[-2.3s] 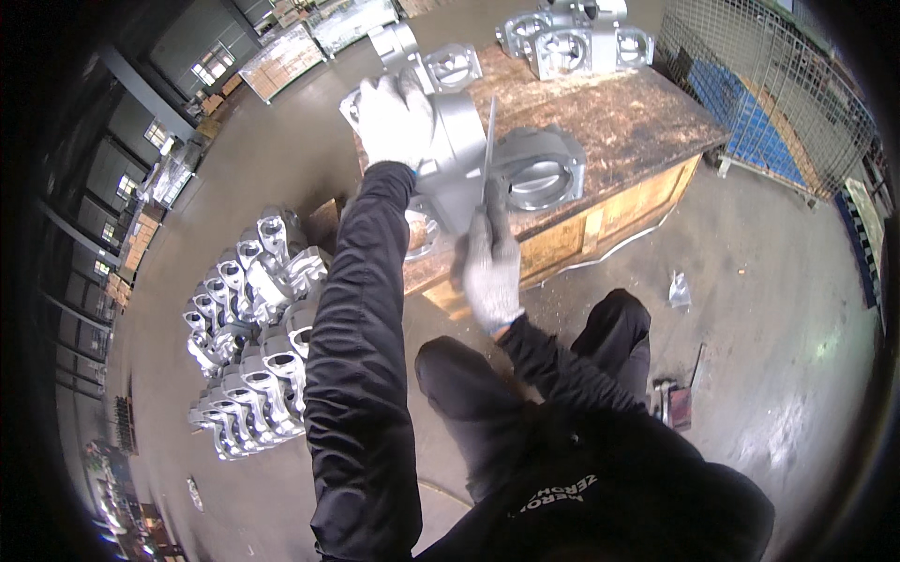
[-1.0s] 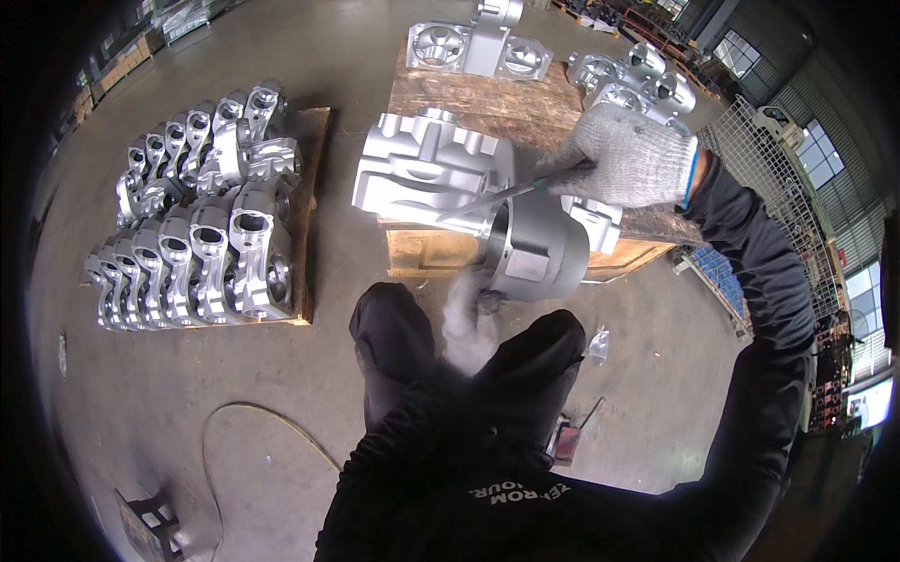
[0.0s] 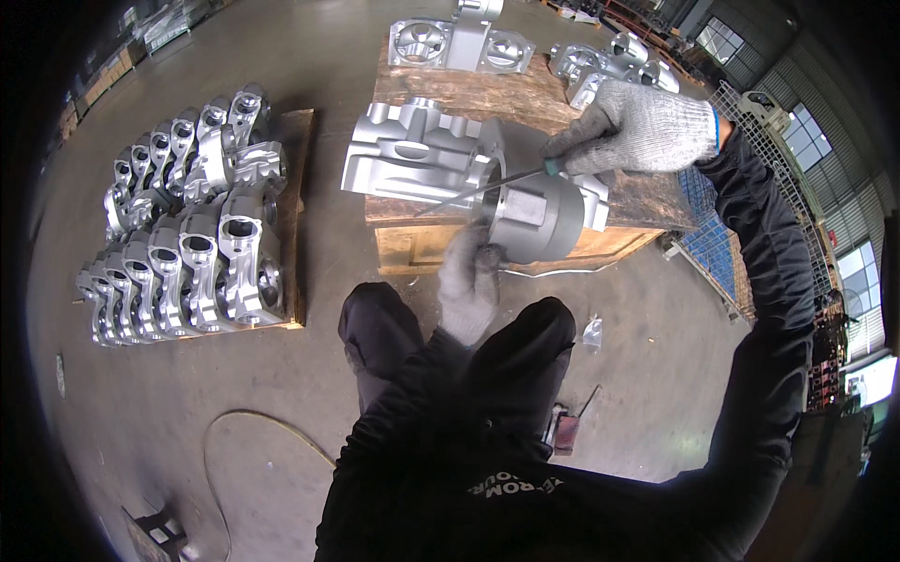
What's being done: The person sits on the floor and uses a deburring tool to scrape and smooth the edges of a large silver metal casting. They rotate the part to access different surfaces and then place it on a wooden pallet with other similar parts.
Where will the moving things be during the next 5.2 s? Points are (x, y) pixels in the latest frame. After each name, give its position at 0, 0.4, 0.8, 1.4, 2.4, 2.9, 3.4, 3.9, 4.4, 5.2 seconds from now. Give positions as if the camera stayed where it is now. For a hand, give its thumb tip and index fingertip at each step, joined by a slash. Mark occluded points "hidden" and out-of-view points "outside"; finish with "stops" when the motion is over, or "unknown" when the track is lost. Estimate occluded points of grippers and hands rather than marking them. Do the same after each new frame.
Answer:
large silver metal casting: (475, 176) (473, 170) (467, 154) (476, 147) (492, 166) (485, 168) (485, 170) (489, 171) (486, 161) (486, 161)
metal hand file with dark green handle: (506, 183) (536, 152) (538, 90) (526, 69) (545, 155) (526, 171) (495, 174) (485, 201) (424, 208) (442, 216)
left hand: (490, 252)/(490, 234) (493, 223)/(497, 214) (498, 132)/(502, 136) (408, 111)/(382, 97) (374, 164)/(360, 163) (367, 171)/(361, 164) (395, 211)/(365, 199) (473, 198)/(477, 209) (431, 192)/(445, 195) (440, 191)/(451, 204)
right hand: (581, 167)/(571, 156) (590, 153)/(573, 126) (576, 93)/(572, 75) (570, 82)/(572, 70) (596, 207)/(590, 187) (569, 228)/(554, 203) (533, 235)/(522, 215) (489, 258)/(498, 231) (450, 278)/(460, 241) (468, 289)/(474, 241)

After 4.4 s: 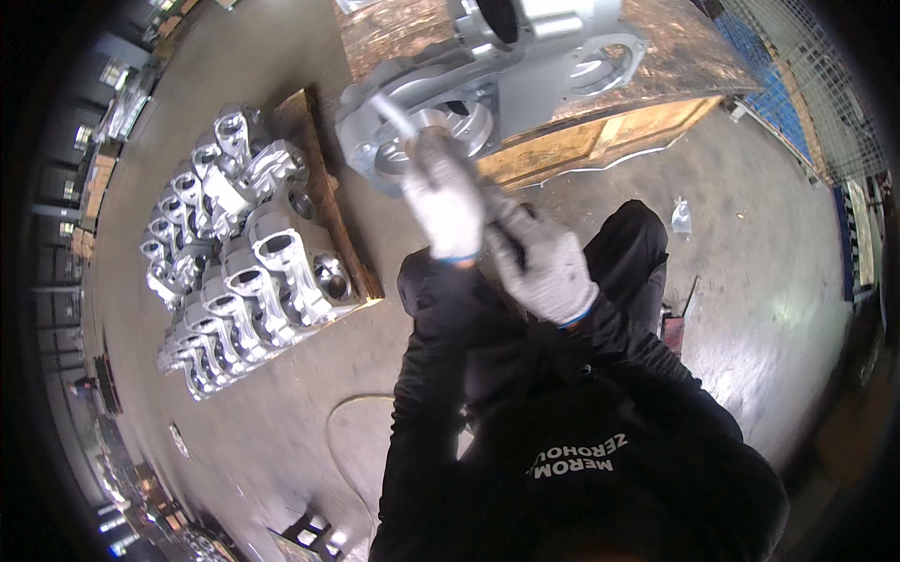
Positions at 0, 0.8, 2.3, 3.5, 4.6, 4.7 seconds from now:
large silver metal casting: (499, 77) (499, 77) (499, 77) (499, 77) (497, 94) (500, 97)
metal hand file with dark green handle: (443, 162) (468, 163) (541, 100) (427, 63) (372, 85) (367, 86)
left hand: (444, 137)/(464, 132) (453, 134)/(476, 140) (501, 70)/(528, 97) (378, 138)/(399, 122) (405, 187)/(387, 163) (403, 190)/(386, 167)
right hand: (505, 234)/(501, 187) (530, 242)/(518, 183) (601, 162)/(585, 127) (509, 100)/(473, 66) (371, 82)/(381, 60) (363, 87)/(374, 62)

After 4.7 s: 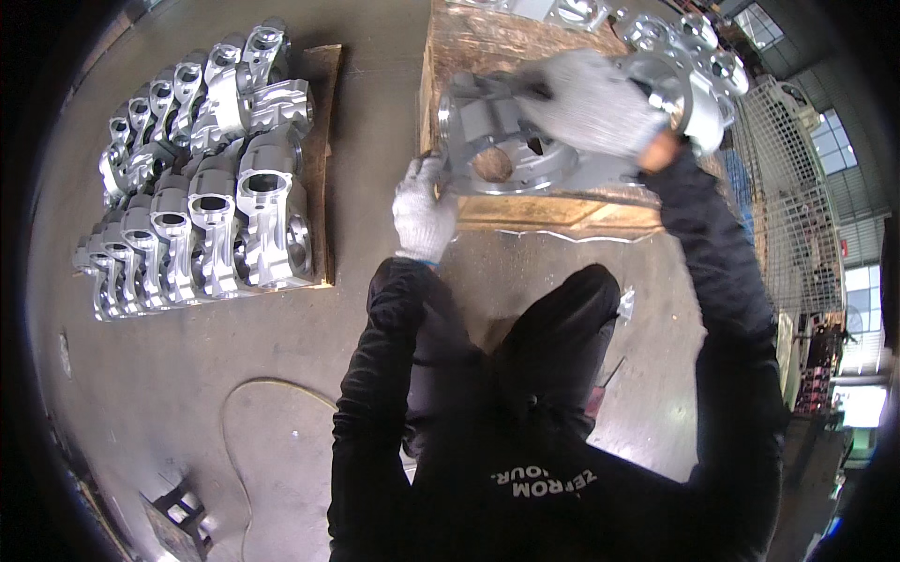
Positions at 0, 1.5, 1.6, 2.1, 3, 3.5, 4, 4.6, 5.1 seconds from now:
large silver metal casting: (562, 152) (566, 129) (567, 123) (560, 127) (560, 127) (560, 127) (581, 126) (539, 102) (490, 110)
metal hand file with dark green handle: (513, 87) (466, 43) (459, 42) (469, 32) (509, 123) (533, 191) (717, 261) (668, 206) (643, 233)
left hand: (446, 189)/(442, 160) (437, 139)/(437, 126) (439, 123)/(432, 118) (391, 190)/(371, 181) (395, 182)/(380, 176) outside outside/(609, 21) outside outside
right hand: (519, 87)/(527, 71) (517, 39)/(498, 32) (510, 40)/(489, 34) (513, 18)/(499, 18) (467, 77)/(456, 69) (567, 247)/(548, 214) (689, 263)/(685, 253) (631, 221)/(628, 210) (644, 280)/(639, 257)

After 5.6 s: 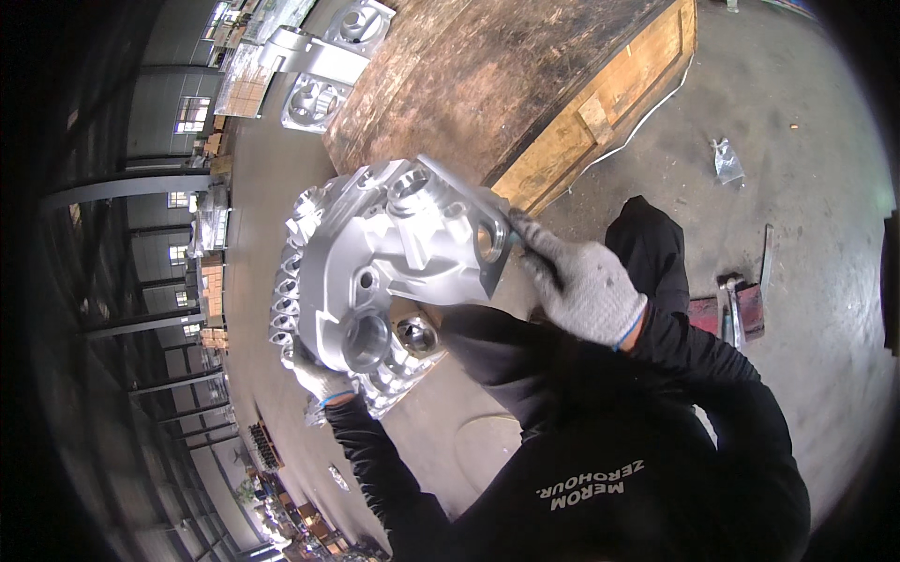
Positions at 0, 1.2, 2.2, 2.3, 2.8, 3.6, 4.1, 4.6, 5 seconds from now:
large silver metal casting: (394, 253) (416, 263) (422, 269) (422, 273) (426, 283) (432, 290) (431, 285) stops
metal hand file with dark green handle: (485, 204) (494, 240) (524, 246) (542, 263) (566, 248) (553, 234) (557, 236) (534, 191) (553, 235)
left hand: (293, 341)/(302, 324) (367, 359)/(362, 345) (368, 364)/(374, 344) stops
right hand: (548, 276)/(533, 231) (542, 299)/(533, 257) (561, 285)/(547, 249) (580, 299)/(565, 266) (626, 296)/(605, 253) (627, 273)/(607, 242) (628, 266)/(592, 236) (598, 240)/(583, 211) (615, 274)/(597, 249)

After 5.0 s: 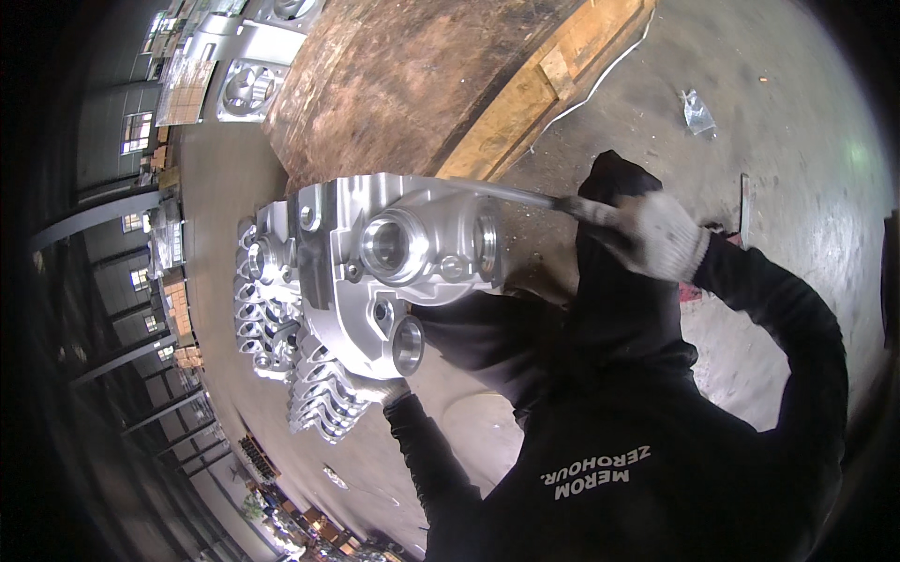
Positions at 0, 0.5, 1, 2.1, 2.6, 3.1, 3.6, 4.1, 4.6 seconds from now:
large silver metal casting: (390, 264) (376, 262) (376, 256) (397, 224) (374, 239) (366, 249) (349, 265) (356, 251) (310, 331)
metal hand file with dark green handle: (532, 198) (499, 202) (493, 194) (235, 240) (254, 246) (244, 259) (241, 295) (240, 294) (247, 278)
left hand: (347, 365)/(345, 349) (345, 365)/(344, 345) (345, 359)/(346, 339) (398, 341)/(413, 345) (393, 346)/(413, 351) (386, 346)/(410, 354) (381, 350)/(405, 353) (395, 333)/(399, 333) (325, 355)/(349, 351)
right hand: (607, 235)/(584, 209) (543, 247)/(523, 210) (527, 248)/(516, 225) (230, 224)/(234, 211) (236, 236)/(248, 217) (241, 265)/(244, 249) (244, 293)/(247, 282) (237, 293)/(234, 273) (244, 270)/(243, 261)

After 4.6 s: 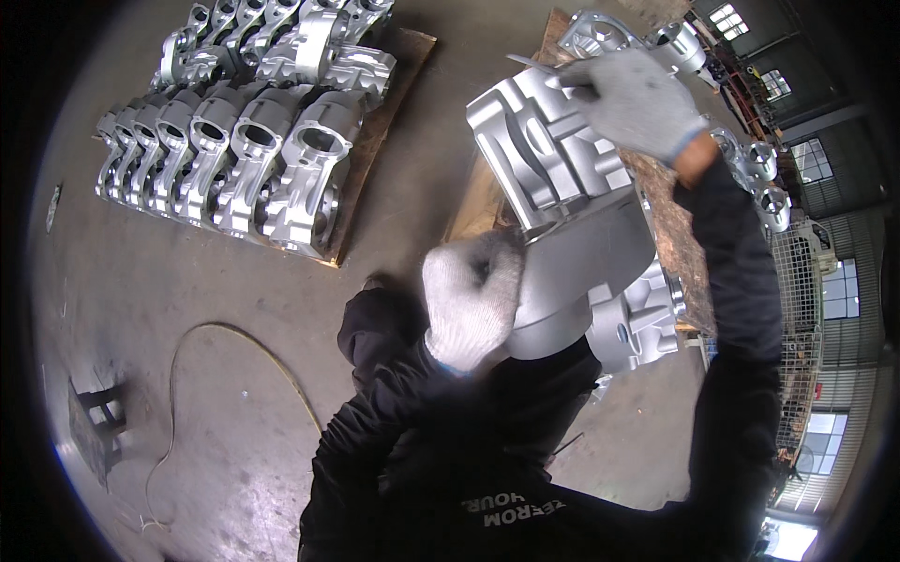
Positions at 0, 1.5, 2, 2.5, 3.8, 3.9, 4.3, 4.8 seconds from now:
large silver metal casting: (577, 225) (645, 217) (658, 214) (653, 202) (644, 258) (641, 262) (651, 256) (656, 246)
metal hand file with dark green handle: (548, 70) (545, 75) (801, 280) (710, 336) (735, 329) (728, 330) (725, 326) (736, 294)
left hand: (513, 237)/(510, 267) (703, 158)/(669, 165) (725, 113)/(698, 104) (592, 20)/(589, 15) (521, 165)/(500, 149) (524, 172)/(506, 153) (527, 172)/(521, 153) (566, 210)/(520, 172)
right hand: (591, 90)/(580, 78) (608, 95)/(588, 73) (771, 312)/(766, 298) (662, 325)/(673, 321) (698, 320)/(691, 325) (697, 319)/(689, 326) (701, 309)/(694, 310) (715, 284)/(704, 287)

